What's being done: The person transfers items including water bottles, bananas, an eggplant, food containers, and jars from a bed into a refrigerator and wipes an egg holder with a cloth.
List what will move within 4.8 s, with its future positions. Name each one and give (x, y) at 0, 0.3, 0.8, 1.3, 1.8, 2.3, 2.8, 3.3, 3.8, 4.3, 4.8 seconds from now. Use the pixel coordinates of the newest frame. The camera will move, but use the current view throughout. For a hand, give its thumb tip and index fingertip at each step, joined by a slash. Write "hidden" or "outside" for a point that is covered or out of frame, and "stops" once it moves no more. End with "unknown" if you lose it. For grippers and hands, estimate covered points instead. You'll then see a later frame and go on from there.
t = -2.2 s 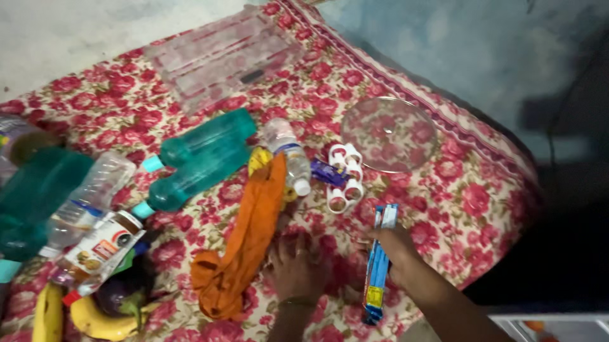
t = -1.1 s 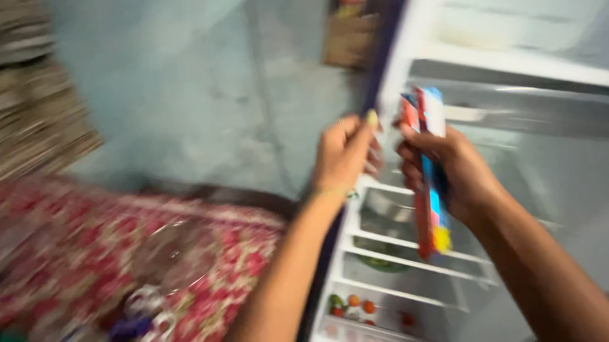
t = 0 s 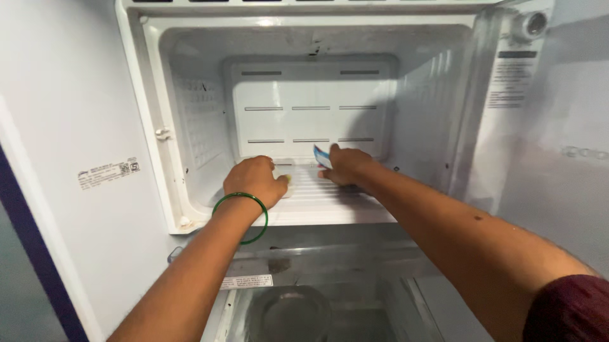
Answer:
blue and red wrapped snack bars: (324, 159) (321, 175) (383, 100) stops
white ice cube tray: (282, 181) (267, 184) (234, 146) (234, 146) (234, 146) (234, 146) hidden hidden hidden hidden hidden
clear plastic freezer door: (566, 143) (566, 143) (566, 129) outside outside (409, 50) (263, 5) (263, 46) (263, 53) (263, 58) (271, 70)
left hand: (287, 179)/(270, 169) (301, 205)/(283, 185) (326, 154)/(299, 142) (344, 127)/(310, 108) (455, 89)/(391, 55) unknown
right hand: (320, 173)/(335, 153) (315, 182)/(336, 159) (432, 78)/(463, 9) outside unknown

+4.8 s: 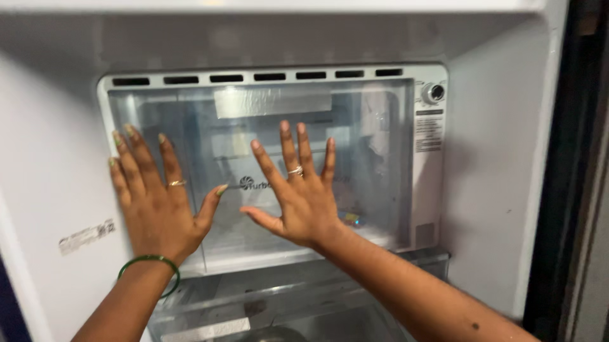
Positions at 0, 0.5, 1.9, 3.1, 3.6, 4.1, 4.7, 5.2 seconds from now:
clear plastic freezer door: (265, 179) (284, 170) (286, 179) hidden hidden hidden hidden hidden
left hand: (222, 186)/(162, 134) (222, 183)/(159, 130) (216, 190)/(175, 157) unknown
right hand: (243, 209)/(255, 143) (240, 205)/(256, 141) (232, 195)/(241, 144) unknown

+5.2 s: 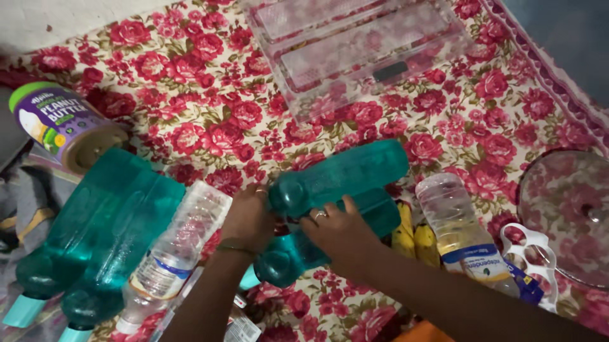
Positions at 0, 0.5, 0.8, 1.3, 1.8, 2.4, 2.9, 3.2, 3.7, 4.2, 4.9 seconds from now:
teal water bottle: (335, 177) (368, 167) (353, 231) (405, 244) outside hidden hidden hidden hidden hidden hidden
teal water bottle: (324, 239) (351, 293) (460, 242) (543, 319) outside hidden hidden hidden hidden hidden hidden
left hand: (275, 213)/(269, 182) (346, 196)/(325, 175) (398, 210)/(334, 212) (428, 295)/(418, 221) outside unknown
right hand: (330, 250)/(302, 220) (359, 312)/(349, 259) (420, 304)/(446, 239) outside/(526, 301) outside unknown

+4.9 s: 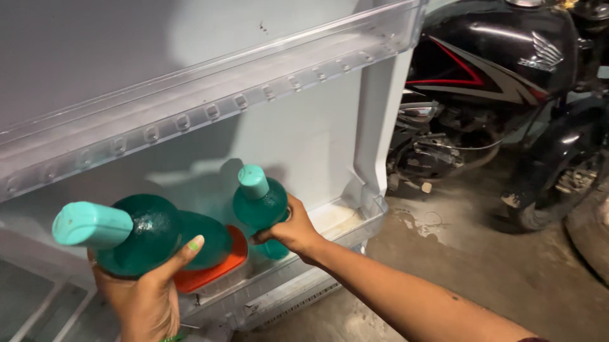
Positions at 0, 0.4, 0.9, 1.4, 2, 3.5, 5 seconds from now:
teal water bottle: (160, 237) (198, 215) (275, 221) (262, 234) (263, 232) (212, 320) hidden
teal water bottle: (263, 214) (280, 199) (321, 204) (320, 212) (308, 211) (310, 258) hidden
left hand: (192, 243)/(121, 213) (230, 229)/(187, 197) (303, 232)/(263, 190) (284, 243)/(240, 209) (281, 243)/(236, 213) (86, 324)/(94, 305) unknown
right hand: (255, 240)/(255, 199) (268, 225)/(273, 192) (308, 227)/(319, 192) (309, 237)/(315, 193) (299, 237)/(308, 195) (187, 233)/(211, 253) unknown

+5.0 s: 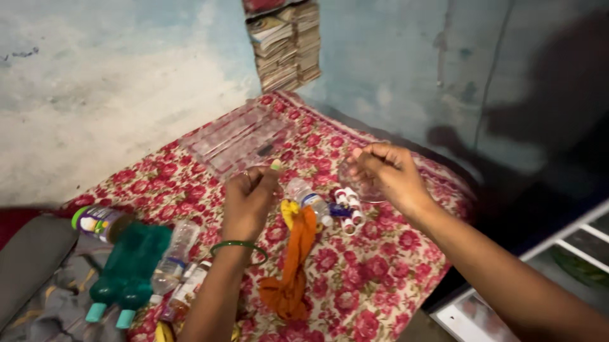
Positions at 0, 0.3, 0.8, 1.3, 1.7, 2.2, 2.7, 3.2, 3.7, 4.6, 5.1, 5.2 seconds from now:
glass jar with white lid: (188, 290) (188, 290) (188, 290) (197, 281) (204, 275) (212, 267) (214, 269) (232, 214) (255, 223) stops
green and white sauce pouches: hidden hidden (215, 281) (215, 281) (215, 281) (215, 281) (215, 281) (215, 281) (223, 276) (226, 254) (234, 220) (233, 222)
left hand: (272, 171)/(281, 177) (243, 175)/(251, 177) (197, 215)/(185, 217) (221, 249)/(205, 235) (221, 242)/(212, 234) (216, 264)/(207, 241) (216, 270)/(204, 250) (230, 213)/(227, 203) (240, 299)/(217, 278) (218, 258)/(217, 259) (236, 282)/(230, 279) (244, 312)/(226, 299)
right hand: (359, 154)/(350, 159) (312, 164)/(308, 167) (241, 217)/(238, 207) (241, 276)/(213, 264) (238, 275)/(213, 268) (230, 266)/(216, 261) (221, 287)/(217, 278) (221, 237)/(223, 224) (245, 234)/(247, 217) (245, 237)/(246, 219) (241, 228)/(244, 216) (242, 229)/(246, 215)

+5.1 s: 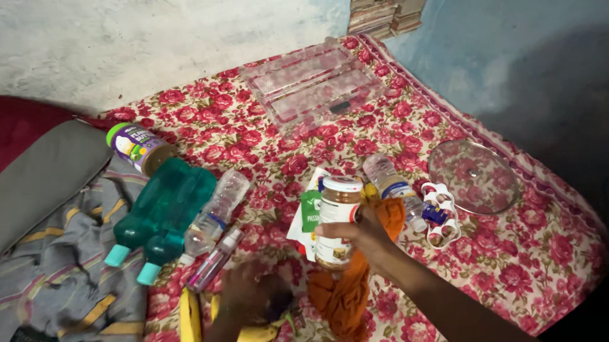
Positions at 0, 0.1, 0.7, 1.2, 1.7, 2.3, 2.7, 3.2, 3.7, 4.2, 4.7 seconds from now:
glass jar with white lid: (338, 223) (338, 227) (320, 248) (338, 256) (372, 279) outside outside hidden hidden hidden hidden
green and white sauce pouches: (310, 215) (307, 218) (292, 248) (310, 262) (351, 293) outside outside hidden hidden hidden hidden
dark purple eggplant: (273, 296) (265, 302) (269, 300) (283, 289) (280, 301) outside hidden hidden hidden hidden hidden
left hand: (273, 275)/(263, 264) (273, 310)/(254, 287) (252, 311)/(248, 283) (302, 309)/(295, 280) (305, 314)/(261, 285) (485, 336)/(468, 299) outside unknown
right hand: (321, 233)/(319, 206) (322, 234)/(322, 206) (308, 256)/(303, 242) (325, 266)/(321, 248) (361, 292)/(353, 269) outside/(509, 316) outside unknown

